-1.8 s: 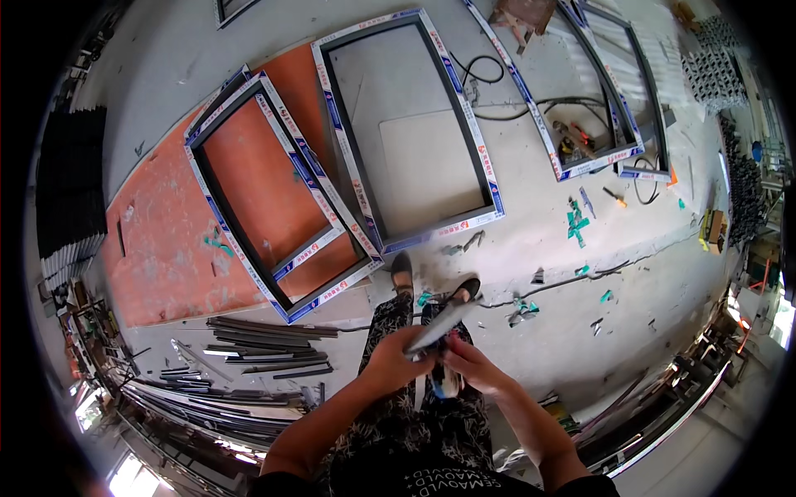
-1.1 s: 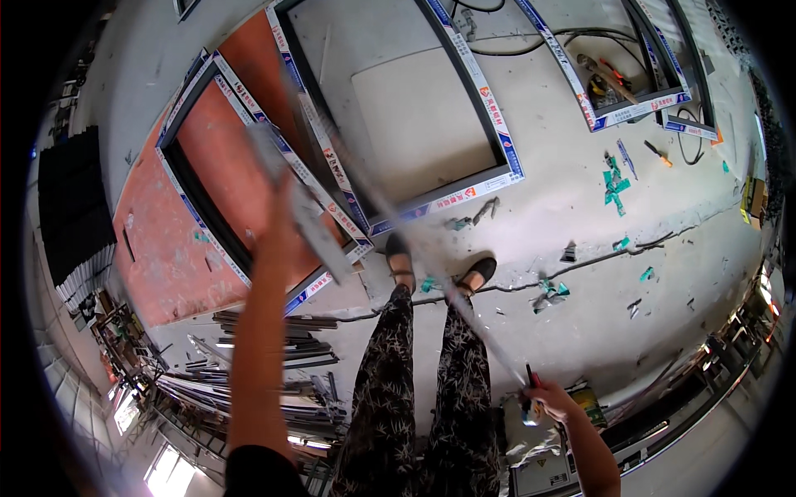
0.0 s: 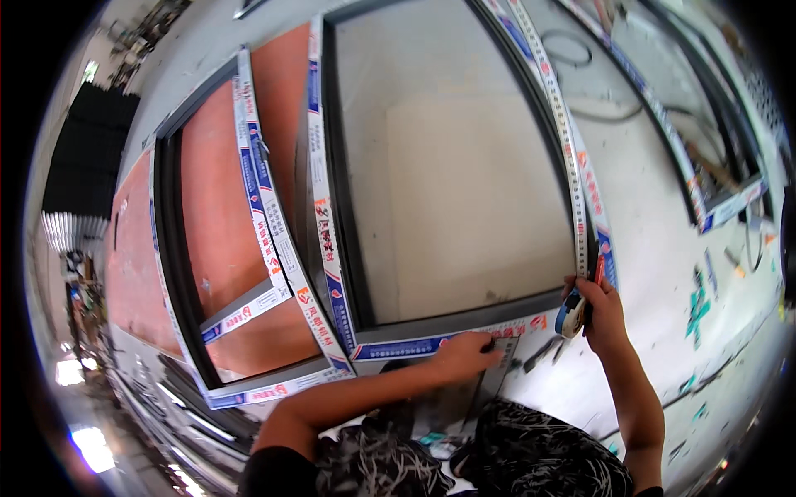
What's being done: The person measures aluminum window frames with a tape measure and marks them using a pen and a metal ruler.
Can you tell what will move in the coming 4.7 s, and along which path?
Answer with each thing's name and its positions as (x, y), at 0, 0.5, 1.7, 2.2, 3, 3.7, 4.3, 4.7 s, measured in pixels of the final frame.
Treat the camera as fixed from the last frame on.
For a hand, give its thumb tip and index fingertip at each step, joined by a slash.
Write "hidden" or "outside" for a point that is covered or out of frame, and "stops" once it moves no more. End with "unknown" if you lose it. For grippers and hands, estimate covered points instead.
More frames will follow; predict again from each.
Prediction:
tape measure: (570, 316) (554, 350) (565, 392) (575, 419) (580, 423) (588, 420) stops
red and black marker pen: (599, 272) (585, 301) (584, 357) (586, 391) (594, 393) (600, 391) (605, 389) (605, 387)
left hand: (501, 356)/(486, 350) (563, 300)/(555, 302) (574, 301)/(569, 302) (576, 254)/(573, 259) (577, 249)/(575, 254) (584, 244)/(579, 249) (586, 241)/(583, 246) (586, 239)/(583, 243)
right hand: (583, 280)/(572, 278) (565, 315)/(553, 308) (571, 368)/(561, 368) (573, 399)/(567, 401) (583, 398)/(575, 403) (588, 396)/(582, 399) (593, 395)/(586, 398) (594, 393)/(587, 396)

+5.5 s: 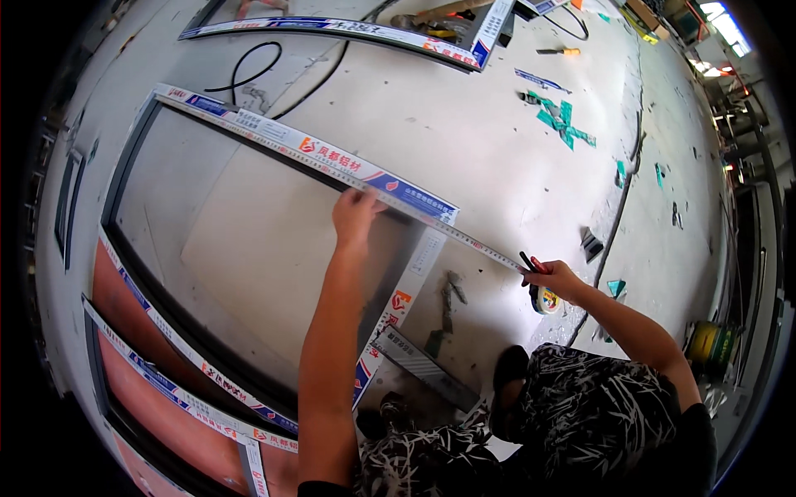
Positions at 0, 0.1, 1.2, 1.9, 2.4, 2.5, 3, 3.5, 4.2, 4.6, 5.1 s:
tape measure: (545, 298) (541, 298) (529, 293) (528, 293) (527, 293) (527, 293) (529, 295) (467, 339) (468, 335) (493, 354) (483, 359)
red and black marker pen: (536, 265) (533, 266) (524, 271) (525, 273) (525, 274) (525, 274) (527, 271) (454, 294) (451, 291) (477, 317) (467, 321)
aluminum window frame with black scribble: (255, 248) (255, 248) (255, 248) (255, 248) (255, 248) (255, 248) (255, 248) (255, 248) (261, 218) (278, 195) (278, 195)
left hand: (370, 187)/(372, 193) (370, 191)/(372, 195) (367, 189)/(365, 197) (358, 183)/(363, 196) (358, 183)/(362, 195) (358, 184)/(362, 195) (362, 183)/(368, 196) (352, 287)/(366, 288) (381, 383)/(346, 366) (361, 310)/(358, 295) (251, 288)/(258, 295)
right hand: (525, 279)/(524, 282) (523, 279)/(523, 283) (519, 276)/(523, 281) (519, 279)/(523, 278) (519, 277)/(522, 279) (519, 277)/(523, 280) (521, 278)/(525, 278) (445, 312)/(444, 316) (443, 312)/(442, 318) (468, 332)/(467, 337) (462, 337)/(465, 339)

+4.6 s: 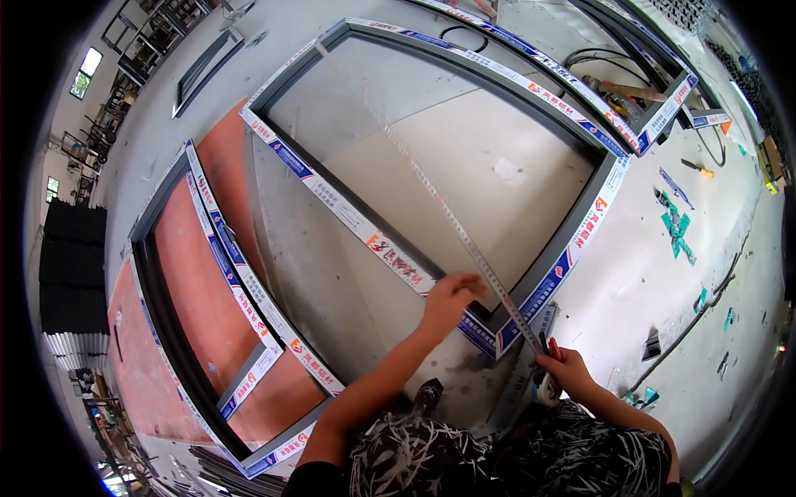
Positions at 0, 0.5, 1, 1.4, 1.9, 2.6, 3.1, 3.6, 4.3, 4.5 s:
tape measure: (547, 386) (543, 383) (544, 389) (546, 384) (543, 381) (540, 383) (527, 387) (478, 371) (480, 401) (468, 419)
red and black marker pen: (553, 349) (542, 350) (544, 359) (543, 352) (540, 351) (534, 353) (526, 357) (467, 332) (470, 366) (460, 385)
left hand: (476, 291)/(476, 279) (387, 223)/(387, 233) (379, 220)/(380, 233) (378, 215)/(380, 227) (374, 213)/(369, 226) (374, 212)/(367, 224) (357, 222)/(359, 229) (439, 368)/(438, 366) (339, 438)/(307, 412) (314, 442)/(295, 423)
right hand: (540, 357)/(535, 362) (532, 360)/(530, 365) (535, 368)/(539, 377) (534, 361)/(540, 370) (533, 356)/(536, 364) (531, 358)/(536, 363) (519, 364)/(524, 373) (457, 344)/(456, 351) (459, 381)/(459, 386) (447, 400)/(448, 404)

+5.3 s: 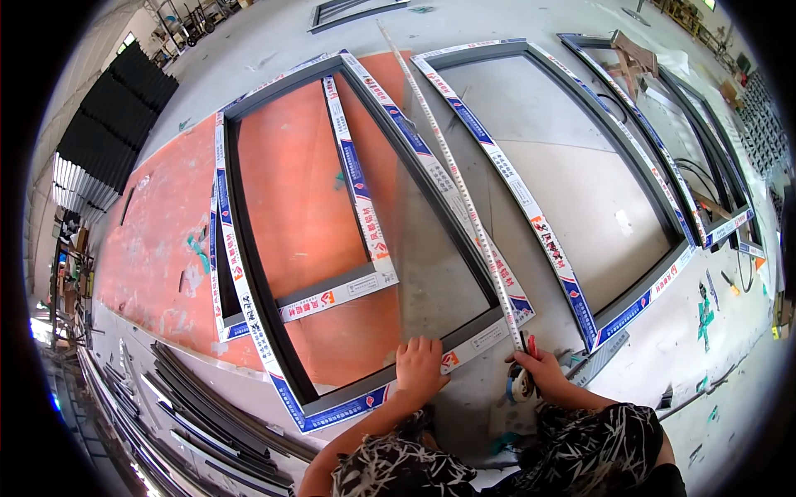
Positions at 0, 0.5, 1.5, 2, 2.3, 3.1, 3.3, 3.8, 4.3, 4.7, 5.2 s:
tape measure: (521, 381) (518, 386) (523, 372) (526, 366) stops
left hand: (445, 375)/(436, 352) (458, 267)/(464, 272) (464, 250)/(465, 254) (468, 243)/(466, 250) stops
right hand: (518, 355)/(509, 361) (510, 363)/(504, 371) (515, 347)/(510, 355) (519, 340)/(515, 348) (518, 341)/(514, 348) (521, 347)/(524, 354) stops

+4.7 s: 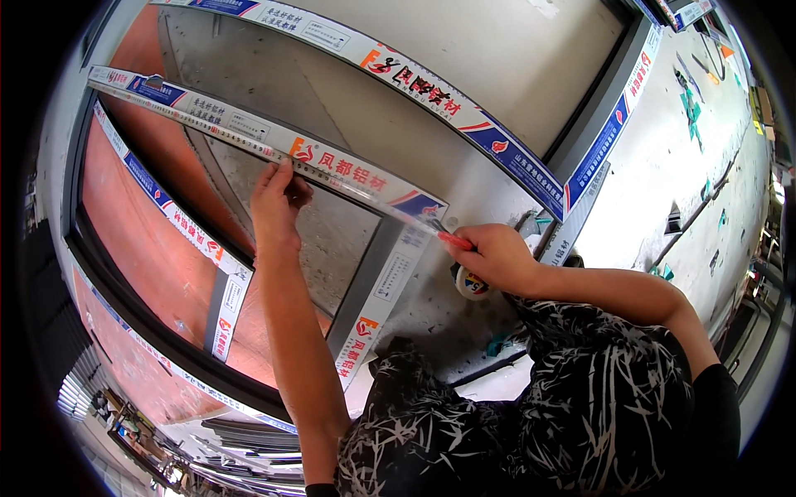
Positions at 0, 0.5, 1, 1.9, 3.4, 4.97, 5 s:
tape measure: (471, 281) (473, 281) (471, 282) (468, 273) (463, 322) (451, 333) (450, 331)
red and black marker pen: (454, 240) (453, 240) (454, 240) (447, 229) (465, 258) (494, 262) (495, 261)
left hand: (286, 159)/(294, 167) (285, 158)/(293, 166) (299, 165)/(307, 170) (336, 235)/(346, 237) (438, 271)/(452, 258) (442, 286)/(442, 283) (443, 286)/(440, 283)
right hand: (454, 250)/(463, 253) (455, 251)/(460, 253) (454, 250)/(462, 252) (450, 241)/(459, 246) (477, 265)/(477, 260) (486, 239)/(472, 269) (485, 241)/(470, 271)

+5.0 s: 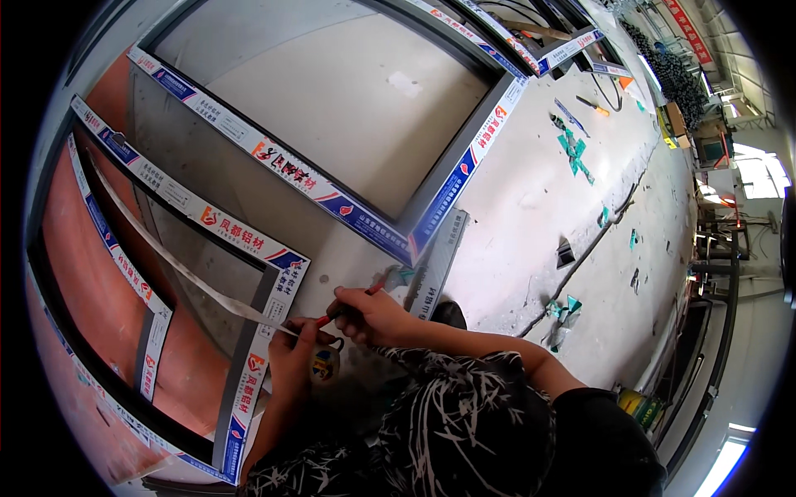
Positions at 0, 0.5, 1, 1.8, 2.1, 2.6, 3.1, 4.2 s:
tape measure: (322, 364) (301, 371) (318, 375) (324, 354) (335, 356) (310, 371) (306, 370) (312, 371)
red and black marker pen: (352, 303) (497, 235) (483, 237) (387, 142) (301, 224) (377, 84) (395, 206) (395, 203)
short gray metal strip (ruler): (438, 267) (438, 267) (440, 292) (346, 235) (356, 238) (347, 262) stops
red marker cap: (322, 322) (287, 326) (317, 339) (344, 331) (348, 329) (325, 347) stops
left hand: (309, 324)/(311, 324) (272, 321)/(286, 326) (301, 329)/(314, 339) (332, 324)/(332, 323) (337, 323)/(339, 328) (318, 340)/(320, 347) stops
right hand: (339, 286)/(332, 312) (480, 230)/(467, 221) (459, 260)/(467, 248) (364, 146)/(367, 137) (300, 259)/(290, 236) (362, 89)/(357, 85) (360, 207)/(371, 203) (360, 208)/(370, 205)

